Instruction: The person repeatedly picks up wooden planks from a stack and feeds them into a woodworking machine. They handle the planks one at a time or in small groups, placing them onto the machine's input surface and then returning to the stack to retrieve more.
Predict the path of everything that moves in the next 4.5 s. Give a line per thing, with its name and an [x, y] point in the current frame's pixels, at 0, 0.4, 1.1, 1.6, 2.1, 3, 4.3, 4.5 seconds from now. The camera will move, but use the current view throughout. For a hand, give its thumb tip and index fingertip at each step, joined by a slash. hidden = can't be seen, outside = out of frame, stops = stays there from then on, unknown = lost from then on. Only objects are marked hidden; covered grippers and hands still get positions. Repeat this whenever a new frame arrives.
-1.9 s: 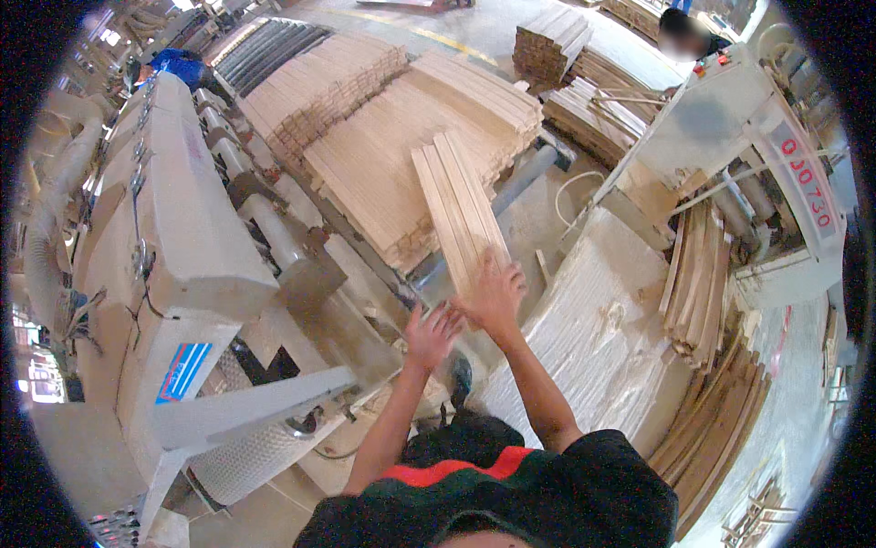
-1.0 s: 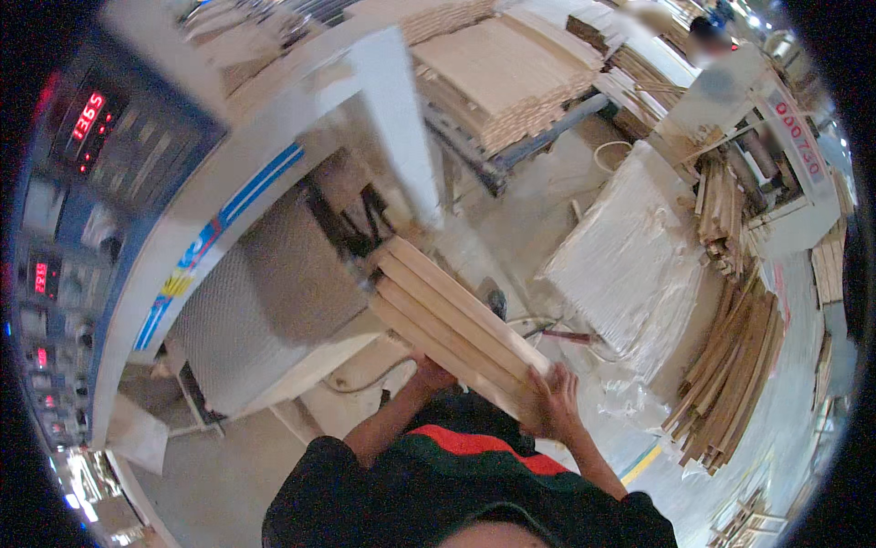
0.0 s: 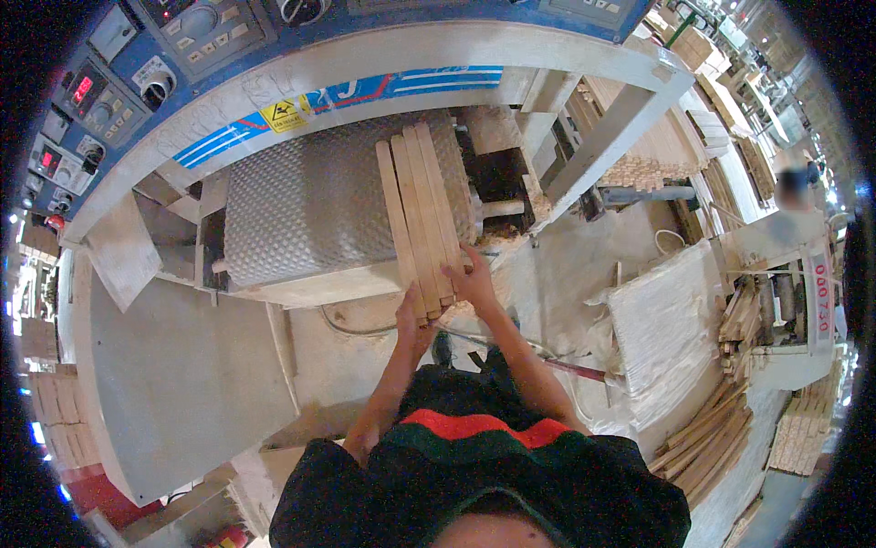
bundle of pale wooden slats: [420, 216] [416, 211] [414, 198] [402, 193] [399, 179] [404, 141] stops
bundle of pale wooden slats: hidden hidden hidden hidden hidden hidden [680, 150] [670, 174]
left hand: [413, 285]/[426, 279] [411, 279]/[415, 275] [409, 265]/[410, 263] [399, 272]/[399, 270] [391, 255]/[399, 254] [549, 282]/[541, 277] [588, 252]/[579, 250] [612, 192]/[620, 206]
right hand: [443, 269]/[459, 245] [440, 270]/[453, 240] [439, 262]/[444, 244] [426, 263]/[425, 256] [424, 248]/[424, 246] [650, 201]/[653, 205] [663, 181]/[686, 182] [655, 216]/[675, 216]

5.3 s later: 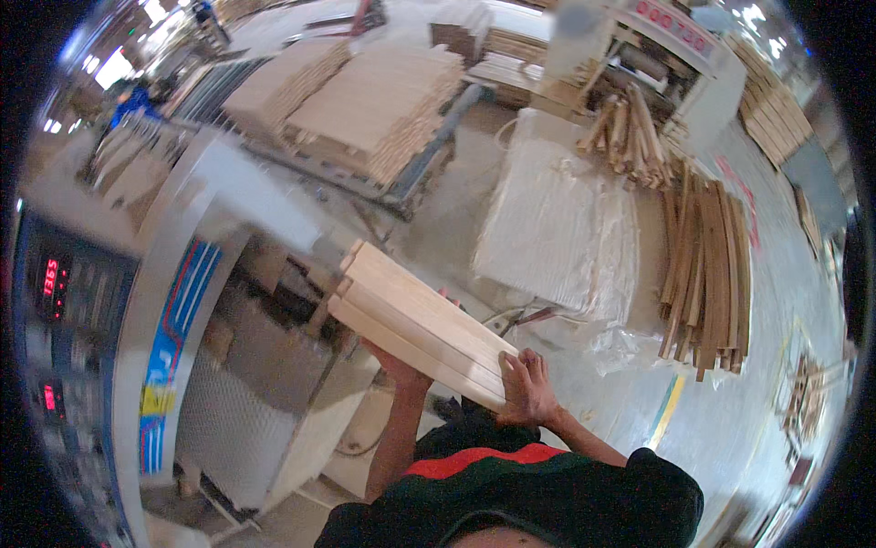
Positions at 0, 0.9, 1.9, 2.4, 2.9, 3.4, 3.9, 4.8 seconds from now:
bundle of pale wooden slats: [424, 326] [283, 389] [263, 383] [254, 369] [247, 360] [228, 358] stops
left hand: [360, 340]/[410, 287] [329, 454]/[337, 419] [302, 438]/[297, 413] [286, 423]/[287, 401] [277, 416]/[278, 393] [313, 419]/[318, 404] [361, 415]/[368, 408] [386, 300]/[393, 305]
right hand: [498, 414]/[508, 356] [329, 443]/[323, 398] [304, 411]/[305, 379] [307, 391]/[301, 375] [296, 381]/[291, 362] [336, 381]/[335, 373] [427, 347]/[429, 338] [362, 162]/[391, 128]

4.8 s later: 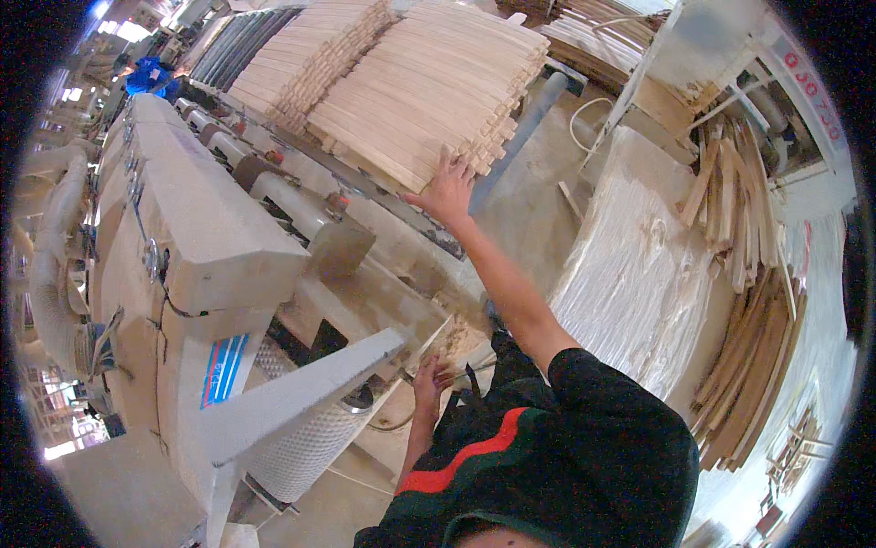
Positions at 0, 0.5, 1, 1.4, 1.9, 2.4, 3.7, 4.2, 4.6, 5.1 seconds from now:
bundle of pale wooden slats: [382, 142] [381, 150] [372, 147] [435, 197] [486, 358] [343, 443] [301, 421] [295, 415] [282, 409] [282, 409]
left hand: [433, 360]/[440, 358] [430, 350]/[435, 346] [430, 339]/[440, 332] [405, 235]/[443, 216] [508, 369]/[489, 339] [320, 457]/[341, 424] [337, 456]/[330, 441] [322, 447]/[317, 430] [332, 441]/[343, 418] [417, 423]/[436, 418]
right hand: [409, 196]/[450, 149] [422, 210]/[463, 161] [418, 207]/[436, 150] [479, 283]/[505, 224] [542, 423]/[567, 393] [400, 489]/[400, 461] [359, 427]/[350, 413] [344, 425]/[339, 406] [363, 415]/[362, 404] [445, 368]/[453, 354]

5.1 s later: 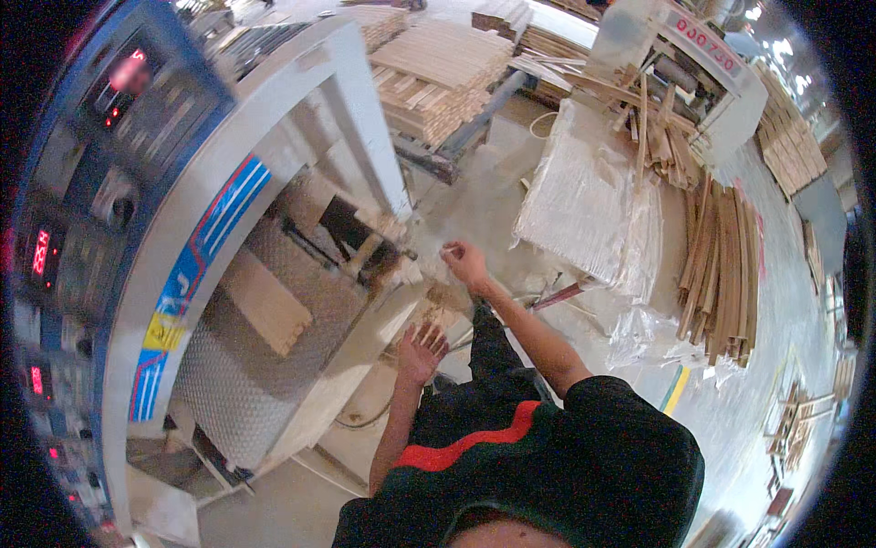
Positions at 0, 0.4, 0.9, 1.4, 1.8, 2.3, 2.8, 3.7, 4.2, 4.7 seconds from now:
bundle of pale wooden slats: hidden [424, 64] [429, 58] [423, 60] [427, 69] [456, 99] [499, 274] [300, 340] [294, 338] [290, 328]
left hand: [410, 325]/[429, 324] [417, 286]/[430, 292] [426, 258]/[434, 262] [426, 257]/[433, 261] [427, 255]/[435, 257] [433, 156]/[455, 159] [442, 243]/[488, 235] [340, 407]/[360, 375] [335, 394]/[344, 369] [321, 381]/[327, 357]
right hand: [442, 253]/[447, 247] [452, 123]/[482, 106] [441, 96]/[475, 81] [438, 101]/[457, 73] [437, 115]/[453, 82] [481, 166]/[491, 138] [519, 374]/[546, 321] [352, 405]/[352, 355] [342, 379]/[350, 335] [351, 338]/[339, 319]

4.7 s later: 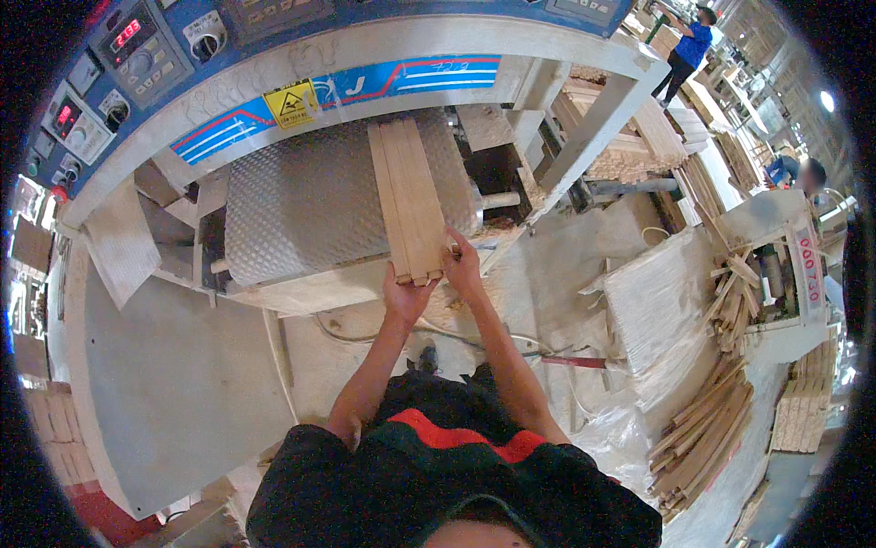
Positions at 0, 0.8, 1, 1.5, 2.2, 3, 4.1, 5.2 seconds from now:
bundle of pale wooden slats: [408, 199] [403, 175] [401, 176] [395, 150] [395, 150] [395, 150] [395, 150] hidden
bundle of pale wooden slats: hidden hidden hidden hidden [652, 119] [656, 115] [655, 120] [638, 267]
left hand: [391, 261]/[413, 247] [387, 231]/[404, 220] [384, 225]/[404, 213] [410, 258]/[440, 262] [489, 272]/[487, 281] [524, 252]/[517, 262] [524, 254]/[515, 264] [578, 243]/[601, 257]
right hand: [444, 250]/[447, 228] [435, 224]/[438, 204] [432, 220]/[434, 206] [468, 252]/[469, 247] [625, 181]/[644, 189] [638, 144]/[670, 153] [630, 160]/[654, 153] [575, 366]/[617, 343]

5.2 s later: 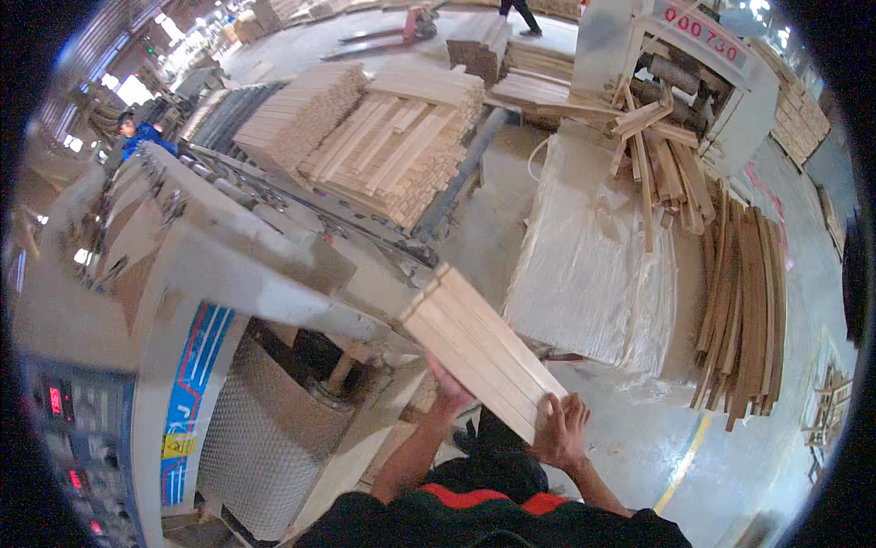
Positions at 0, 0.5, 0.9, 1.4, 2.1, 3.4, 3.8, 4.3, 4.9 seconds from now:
bundle of pale wooden slats: [483, 351] [358, 438] [300, 429] [275, 425] [284, 401] [252, 423] stops
left hand: [425, 349]/[465, 328] [306, 457]/[317, 425] [339, 490]/[349, 462] [315, 489]/[318, 464] [309, 464]/[316, 442] [402, 365]/[420, 361] [405, 338]/[421, 335] [407, 325]/[422, 326] [407, 328]/[417, 329]
right hand: [525, 443]/[550, 394] [432, 498]/[419, 453] [344, 491]/[335, 452] [313, 487]/[304, 454] [325, 440]/[332, 420] [445, 168]/[469, 140] [448, 103]/[486, 85] [437, 112]/[475, 88] [442, 142]/[460, 108]

